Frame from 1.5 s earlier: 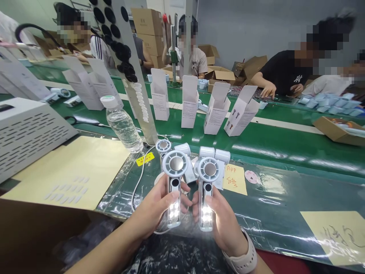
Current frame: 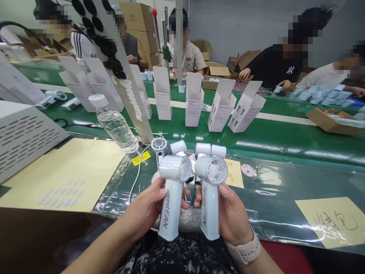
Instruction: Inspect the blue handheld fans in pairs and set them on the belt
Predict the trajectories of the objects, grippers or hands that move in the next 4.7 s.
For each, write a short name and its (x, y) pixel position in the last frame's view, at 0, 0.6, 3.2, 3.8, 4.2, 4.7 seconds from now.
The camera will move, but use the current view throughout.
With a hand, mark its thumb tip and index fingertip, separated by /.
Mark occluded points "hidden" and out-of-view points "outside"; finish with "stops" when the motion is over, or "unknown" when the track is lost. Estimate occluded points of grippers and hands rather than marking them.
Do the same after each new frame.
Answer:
light blue handheld fan: (172, 194) (180, 196) (163, 180) (149, 204) (168, 199) (146, 204)
light blue handheld fan: (210, 193) (208, 193) hidden (279, 175) (279, 175) (291, 166)
off-white wiping cloth: hidden hidden (176, 190) (177, 179) (172, 193) (166, 193)
left hand: (172, 186)/(180, 178) (180, 197)/(180, 183) (166, 188)/(166, 179) (162, 200)/(160, 175) (174, 208)/(171, 174) (158, 194)/(155, 170)
right hand: (219, 181)/(206, 182) (211, 179)/(203, 176) unknown

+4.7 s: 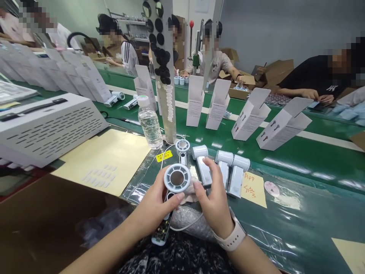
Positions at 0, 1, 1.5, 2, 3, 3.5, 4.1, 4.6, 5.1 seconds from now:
light blue handheld fan: (340, 193) (345, 187) outside stops
light blue handheld fan: (224, 166) (224, 166) (224, 166) (224, 166) (156, 173) (154, 169) (151, 169) (162, 173) (160, 175)
light blue handheld fan: (238, 174) (238, 174) (238, 174) (244, 164) (178, 169) (183, 158) (179, 154) (181, 164) (177, 164)
white charging cable: (185, 227) (185, 227) (185, 227) (185, 227) (185, 227) (185, 227) (179, 241) (170, 242) (169, 254)
left hand: (185, 191)/(180, 168) (203, 202)/(209, 198) unknown
right hand: (194, 179)/(203, 160) (321, 186)/(321, 175) (216, 177)/(229, 164) (227, 180)/(231, 172) (193, 178)/(193, 175) (188, 186)/(186, 181) (182, 202)/(181, 207) (174, 214)/(185, 234) (176, 210)/(179, 227)

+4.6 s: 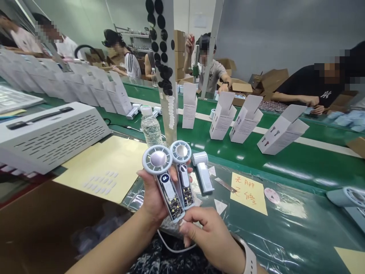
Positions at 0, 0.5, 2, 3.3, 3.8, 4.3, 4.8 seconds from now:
light blue handheld fan: (164, 180) (163, 182) hidden (191, 184) (196, 189) stops
light blue handheld fan: (183, 171) (180, 172) (261, 200) (241, 193) (241, 197) (240, 199) (239, 201)
white charging cable: (171, 250) (170, 263) (200, 237) stops
right hand: (175, 222)/(186, 242) (178, 217)/(180, 235) (224, 222)/(220, 195) (231, 201)/(222, 198) (232, 202)/(223, 200) (231, 201)/(221, 203) (232, 200)/(225, 199)

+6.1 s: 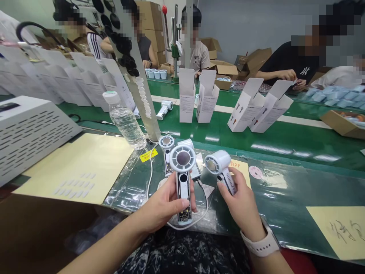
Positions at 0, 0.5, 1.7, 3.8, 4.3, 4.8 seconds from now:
light blue handheld fan: (183, 181) (127, 199) (203, 207) hidden (206, 187) (206, 188)
light blue handheld fan: (222, 170) (221, 172) (226, 180) stops
left hand: (190, 201)/(192, 181) (161, 185)/(145, 182) (187, 201)/(193, 211) unknown
right hand: (219, 182)/(222, 171) (224, 181)/(226, 171) (180, 225)/(178, 191) unknown

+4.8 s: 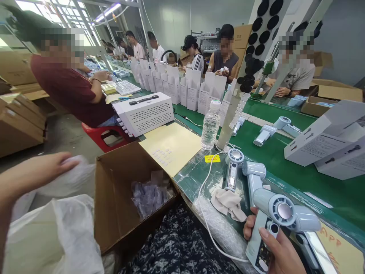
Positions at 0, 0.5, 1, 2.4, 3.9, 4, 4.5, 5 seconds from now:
light blue handheld fan: (268, 226) (263, 223) (263, 222) (263, 219) (261, 213) (261, 213) (224, 194) (219, 213)
small translucent plastic bag: (71, 175) (193, 166) (199, 174) (211, 160) (212, 165) (212, 165) (212, 158) (213, 164)
left hand: (85, 158)/(79, 164) (192, 160)/(197, 150) (190, 163)/(190, 158) (198, 174)/(217, 173) (208, 180)/(212, 179) (209, 180)/(214, 178) (206, 173)/(207, 172) (207, 177)/(209, 177)
right hand: (258, 225)/(254, 211) (258, 218)/(251, 207) (256, 217)/(249, 205) (258, 214)/(252, 207) (259, 213)/(255, 203) (258, 213)/(255, 204) (212, 204)/(216, 184) (211, 227)/(213, 202)

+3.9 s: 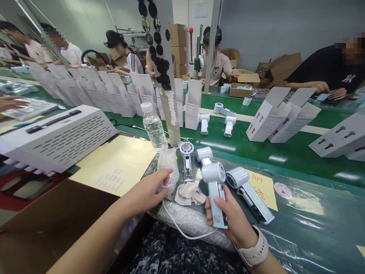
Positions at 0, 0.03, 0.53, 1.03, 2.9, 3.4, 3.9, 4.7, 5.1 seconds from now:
light blue handheld fan: (216, 192) (216, 192) (182, 193) (182, 213) hidden hidden hidden hidden hidden
light blue handheld fan: (229, 126) (229, 126) (229, 126) (229, 126) (229, 126) (229, 126) (236, 131) (154, 173) (151, 167)
light blue handheld fan: (205, 123) (205, 123) (205, 123) (205, 123) (205, 123) (205, 123) (191, 133) (167, 150) (171, 154)
white charging cable: (184, 234) (184, 234) (184, 234) (184, 234) (184, 234) (184, 234) (184, 234) (174, 247) (186, 244)
left hand: (167, 186)/(172, 183) (168, 186)/(174, 181) (164, 180)/(166, 178) (167, 183)/(170, 182) unknown
right hand: (212, 194)/(212, 185) (212, 194)/(212, 186) (171, 209)/(173, 187) (177, 232)/(175, 206) (225, 150)/(226, 139) (226, 133)/(229, 130) (252, 137)/(250, 141) (208, 209)/(203, 185) (215, 210)/(203, 197)

